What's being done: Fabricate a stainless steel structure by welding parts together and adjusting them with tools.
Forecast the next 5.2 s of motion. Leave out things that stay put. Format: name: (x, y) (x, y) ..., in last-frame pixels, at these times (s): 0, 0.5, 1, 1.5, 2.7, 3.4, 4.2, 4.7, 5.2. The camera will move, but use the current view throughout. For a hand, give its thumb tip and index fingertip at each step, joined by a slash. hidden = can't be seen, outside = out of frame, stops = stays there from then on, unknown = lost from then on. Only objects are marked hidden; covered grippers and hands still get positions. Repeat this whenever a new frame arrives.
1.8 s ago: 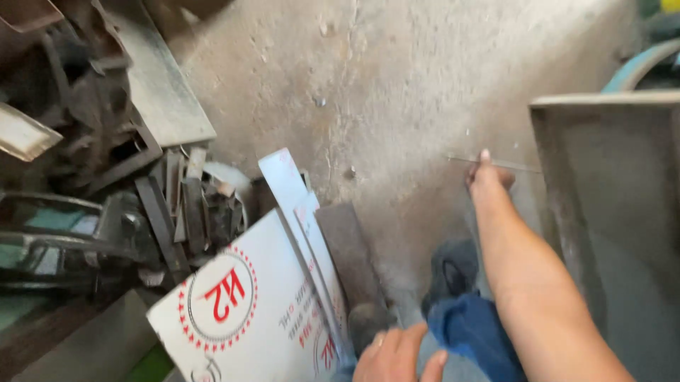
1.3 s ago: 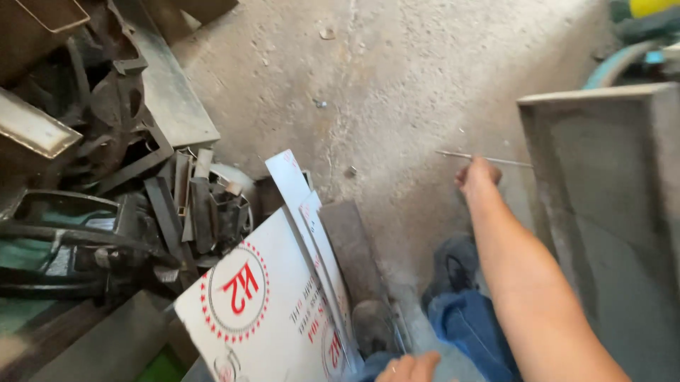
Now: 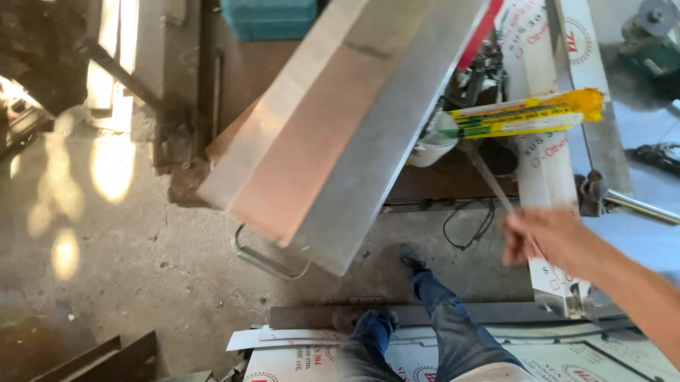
thin loose welding rod: (497, 191) (447, 97) (440, 104) stops
right hand: (514, 219)/(508, 234) (464, 117)/(453, 123) (542, 250)/(523, 250) (667, 347)/(640, 342) outside outside outside unknown

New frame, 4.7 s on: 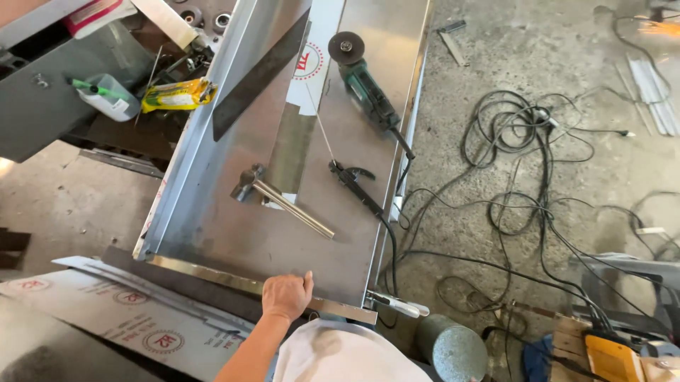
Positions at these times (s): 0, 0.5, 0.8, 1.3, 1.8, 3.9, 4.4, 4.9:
black electrode holder with rod: (356, 187) (356, 187) (356, 187) (356, 187) (356, 187) (432, 243) (510, 225) (542, 201)

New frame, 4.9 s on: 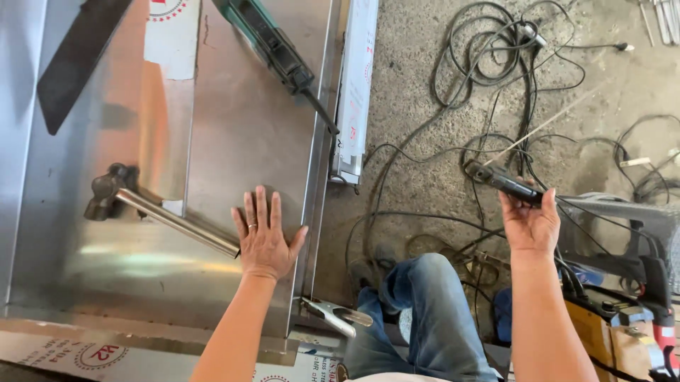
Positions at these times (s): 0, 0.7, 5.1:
black electrode holder with rod: (506, 184) (333, 168) hidden
right hand: (556, 191)/(533, 185) (386, 151)/(362, 154) unknown

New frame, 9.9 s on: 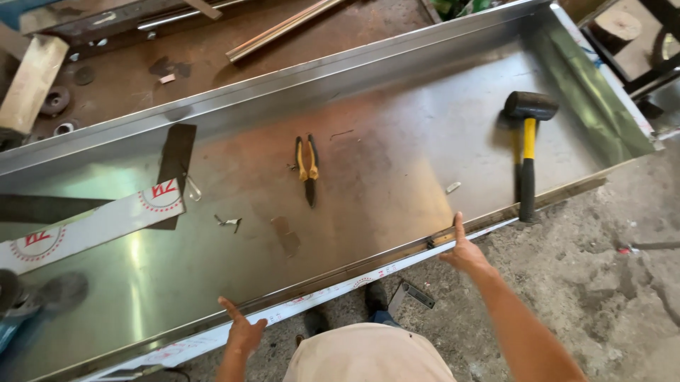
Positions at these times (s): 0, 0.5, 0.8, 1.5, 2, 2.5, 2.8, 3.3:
left hand: (264, 320)/(216, 302) (266, 320)/(218, 300) (263, 324)/(214, 305) (263, 322)/(211, 305) (240, 313)/(216, 299) (248, 246)/(215, 257) stops
right hand: (440, 258)/(464, 212) (442, 259)/(467, 214) (438, 260)/(465, 216) (437, 260)/(461, 213) (444, 259)/(461, 212) (405, 214)/(416, 193) (353, 149)/(366, 127) (337, 113)/(348, 94)

